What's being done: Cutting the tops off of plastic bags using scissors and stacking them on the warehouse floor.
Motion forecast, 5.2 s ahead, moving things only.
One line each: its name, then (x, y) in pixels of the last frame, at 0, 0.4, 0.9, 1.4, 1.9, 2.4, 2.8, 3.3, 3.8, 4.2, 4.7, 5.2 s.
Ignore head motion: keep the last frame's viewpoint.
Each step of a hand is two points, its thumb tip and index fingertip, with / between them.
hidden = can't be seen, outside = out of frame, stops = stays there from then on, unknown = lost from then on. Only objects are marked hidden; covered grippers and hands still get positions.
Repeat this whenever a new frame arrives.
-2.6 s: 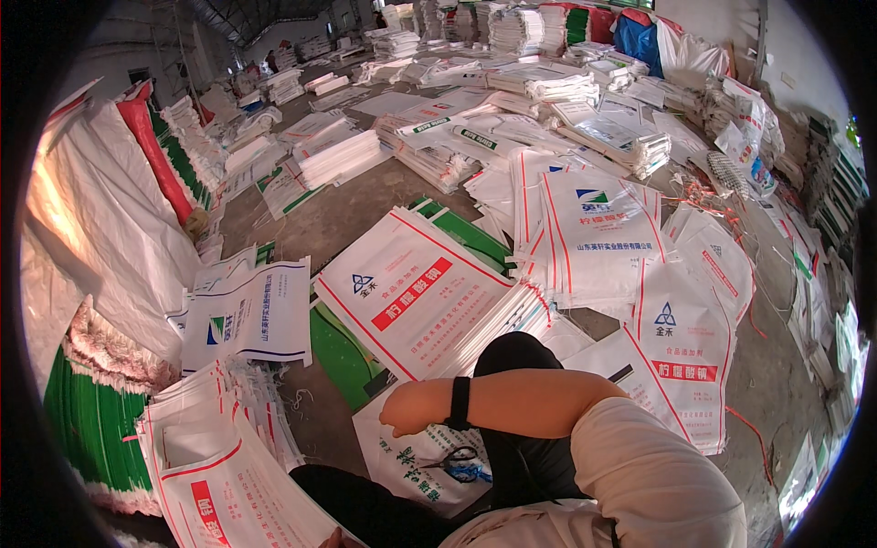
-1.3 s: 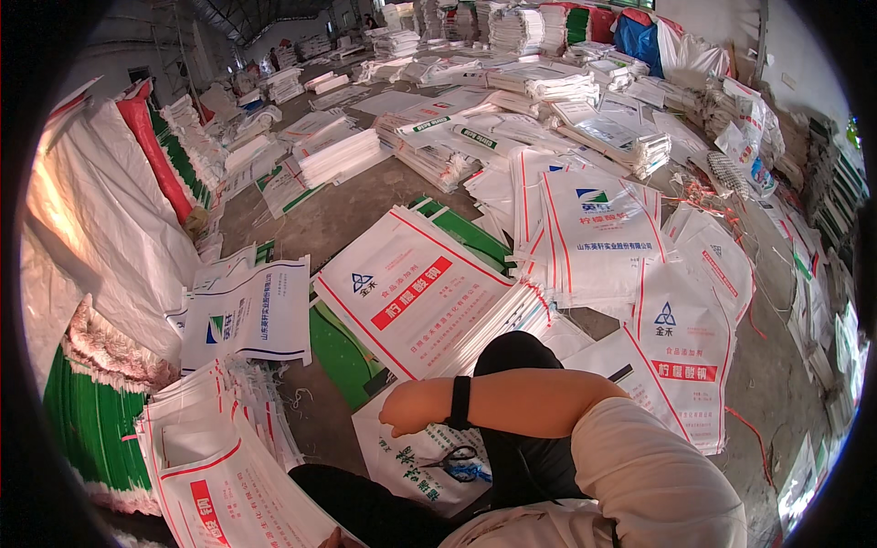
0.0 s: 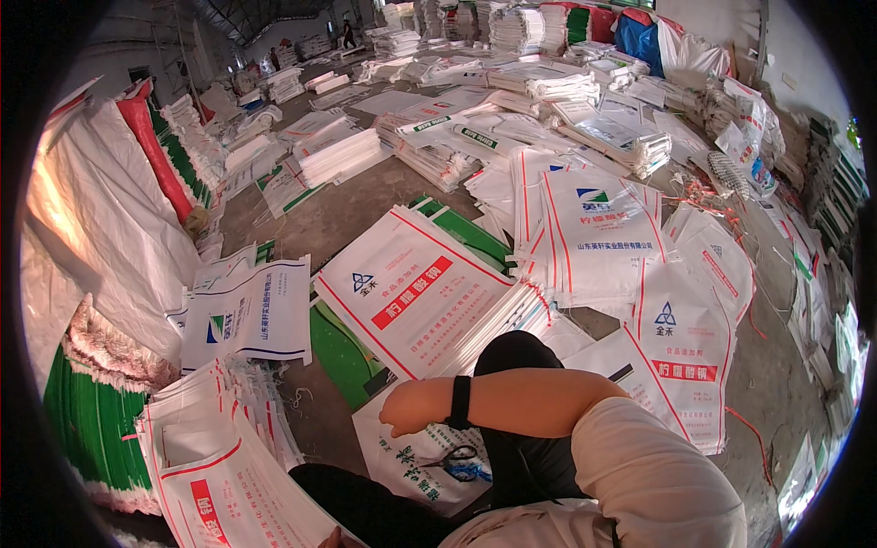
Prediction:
white woven bag with red print: (247, 504) (246, 505) (248, 503) (246, 505) (245, 505) (244, 504) (244, 504) (244, 504) (243, 504) (243, 506) (237, 510) (236, 519)

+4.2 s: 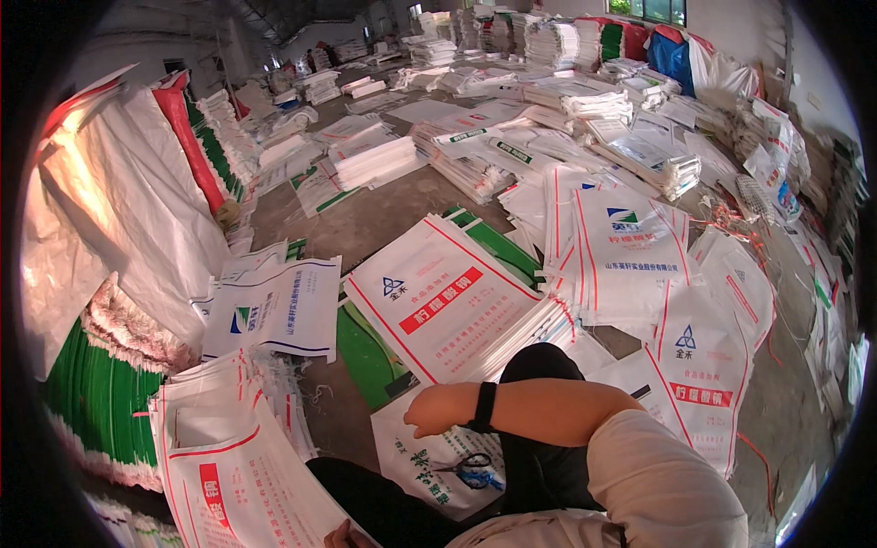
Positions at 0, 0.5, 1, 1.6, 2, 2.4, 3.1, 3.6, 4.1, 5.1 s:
white woven bag with red print: (254, 492) (247, 495) (244, 504) (242, 510) (241, 508) (242, 511) (244, 508) (244, 510) (244, 510) (245, 503)
right hand: (421, 437)/(419, 423) (425, 434)/(421, 420) (422, 406)/(408, 384) (345, 153)/(348, 93) (348, 140)/(347, 90) (353, 134)/(350, 85) (368, 132)/(360, 85) (370, 130)/(359, 84) (371, 132)/(359, 83) (423, 409)/(415, 396)

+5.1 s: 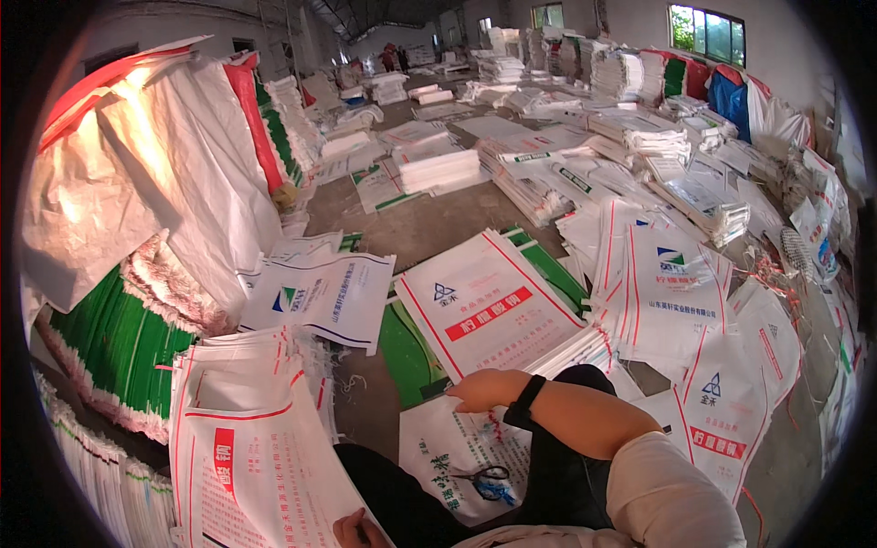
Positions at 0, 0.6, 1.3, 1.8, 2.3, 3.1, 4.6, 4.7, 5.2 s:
right hand: (461, 412)/(455, 398) (460, 436)/(450, 419) stops

